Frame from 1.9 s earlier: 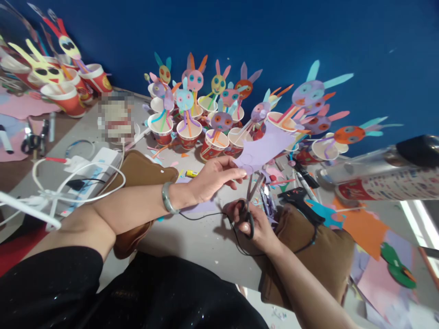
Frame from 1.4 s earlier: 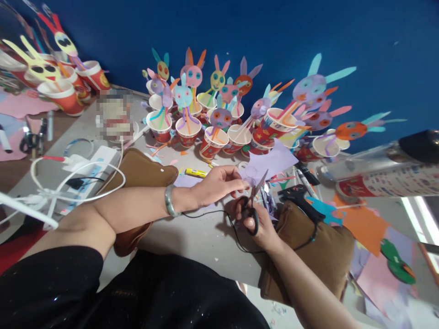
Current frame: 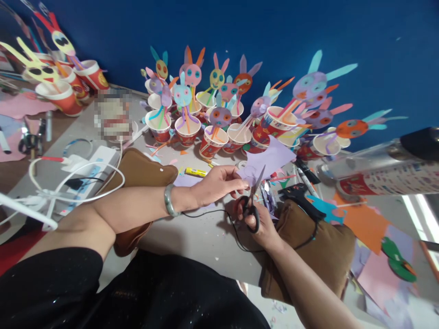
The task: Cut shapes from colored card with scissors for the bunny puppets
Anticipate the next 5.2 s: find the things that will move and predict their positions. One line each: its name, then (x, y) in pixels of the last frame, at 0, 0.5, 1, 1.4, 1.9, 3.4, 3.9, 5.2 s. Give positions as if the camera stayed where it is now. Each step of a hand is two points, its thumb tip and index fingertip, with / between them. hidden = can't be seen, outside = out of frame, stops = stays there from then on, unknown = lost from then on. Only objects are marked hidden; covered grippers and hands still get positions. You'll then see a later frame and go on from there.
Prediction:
jagged lilac card scrap: (268, 161) (267, 161) (268, 161) (268, 162) (267, 165) (270, 171) (271, 172) (275, 183)
left hand: (251, 184)/(243, 186) (252, 184)/(243, 186) (250, 183)/(240, 184) (250, 181)/(239, 183) (249, 181)/(238, 182) (251, 180)/(238, 179) (247, 178)/(238, 178) (245, 174)/(237, 176)

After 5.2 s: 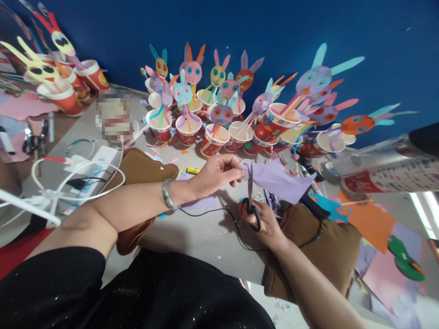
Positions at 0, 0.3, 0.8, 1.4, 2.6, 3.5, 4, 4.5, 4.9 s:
jagged lilac card scrap: (279, 181) (277, 183) (276, 184) (272, 188) (262, 192) (263, 191) (259, 186) stops
left hand: (247, 172)/(239, 174) (248, 172)/(240, 174) (255, 177)/(240, 177) (251, 175)/(239, 175) (249, 171)/(237, 172) (258, 179)/(242, 175) (251, 175)/(239, 175) (248, 177)/(239, 176) (248, 176)/(239, 176)

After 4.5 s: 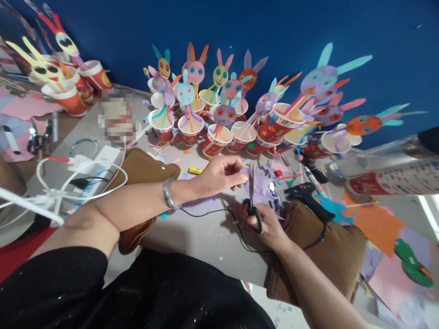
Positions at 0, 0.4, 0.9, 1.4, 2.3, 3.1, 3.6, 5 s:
left hand: (250, 178)/(242, 177) (250, 177)/(241, 177) (250, 175)/(239, 176) (249, 178)/(240, 177) (260, 182)/(244, 182) (260, 184)/(244, 182) (256, 184)/(244, 182) (250, 182)/(242, 181)
right hand: (249, 219)/(249, 222) (246, 219)/(249, 221) (243, 219)/(248, 219) (240, 214)/(248, 219) (243, 215)/(249, 218) (246, 215)/(248, 217) (247, 216)/(249, 219) (251, 218)/(251, 222)

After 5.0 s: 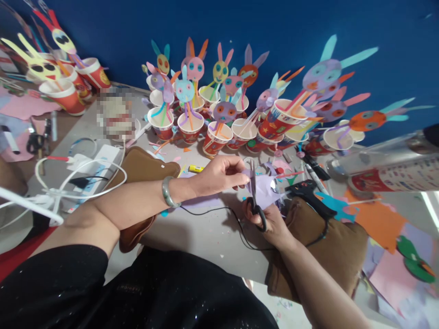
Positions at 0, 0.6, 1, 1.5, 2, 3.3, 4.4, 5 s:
black-handled scissors: (254, 196) (253, 196) (253, 196) (253, 195) (255, 194) (266, 186) (270, 183) (265, 184)
left hand: (251, 180)/(243, 179) (249, 179)/(242, 178) (247, 178)/(241, 178) (246, 178)/(240, 178) (246, 178)/(240, 177) (197, 205)/(198, 209) (245, 248)/(240, 248) (168, 223)/(167, 226)
right hand: (252, 216)/(253, 220) (251, 217)/(253, 220) (250, 215)/(253, 219) (250, 217)/(253, 220) (249, 213)/(253, 219) (250, 197)/(255, 209) (254, 187)/(258, 201) (252, 194)/(252, 202)

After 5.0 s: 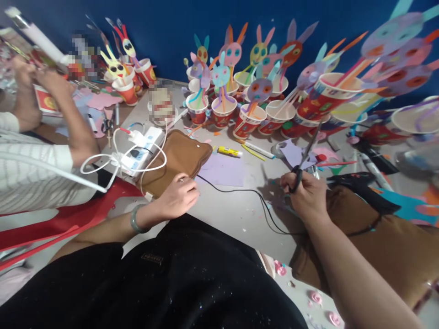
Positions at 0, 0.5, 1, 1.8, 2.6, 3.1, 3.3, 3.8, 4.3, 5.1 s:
black-handled scissors: (301, 165) (303, 165) (301, 164) (299, 164) (310, 165) (343, 162) (350, 164) (329, 167) (319, 173) (335, 175)
jagged lilac card scrap: (295, 154) (295, 154) (295, 154) (295, 154) (295, 154) (301, 158) (304, 156) (296, 166) (289, 167) (291, 173)
left hand: (197, 193)/(195, 197) (188, 189)/(189, 190) (175, 189)/(187, 187) (174, 188)/(176, 193) (204, 206)/(202, 209) (282, 165)/(277, 168) (286, 163)/(287, 163) (261, 178)/(282, 177) (277, 173)/(270, 169) (278, 175)/(267, 176)
right hand: (283, 175)/(284, 184) (284, 175)/(284, 184) (282, 175)/(282, 183) (280, 174)/(283, 184) (290, 172)/(288, 182) (320, 162)/(308, 179) (323, 164)/(311, 181) (293, 173)/(304, 181) (287, 177)/(302, 184) (293, 179)/(306, 182)

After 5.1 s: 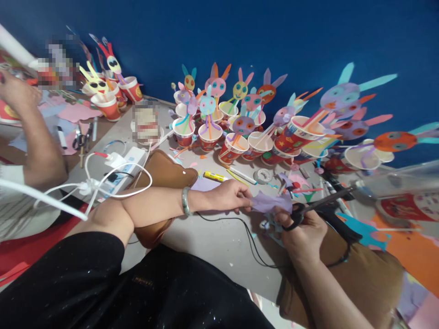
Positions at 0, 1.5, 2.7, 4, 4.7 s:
black-handled scissors: (309, 207) (265, 205) stops
jagged lilac card scrap: (272, 203) (271, 152) (267, 174) (263, 173) (263, 173)
left hand: (261, 206)/(251, 204) (255, 168)/(247, 166) (264, 192)/(252, 190) stops
right hand: (274, 209)/(285, 212) (252, 221)/(261, 225) (257, 221)/(255, 222) (259, 221)/(256, 223) (261, 223)/(255, 224)

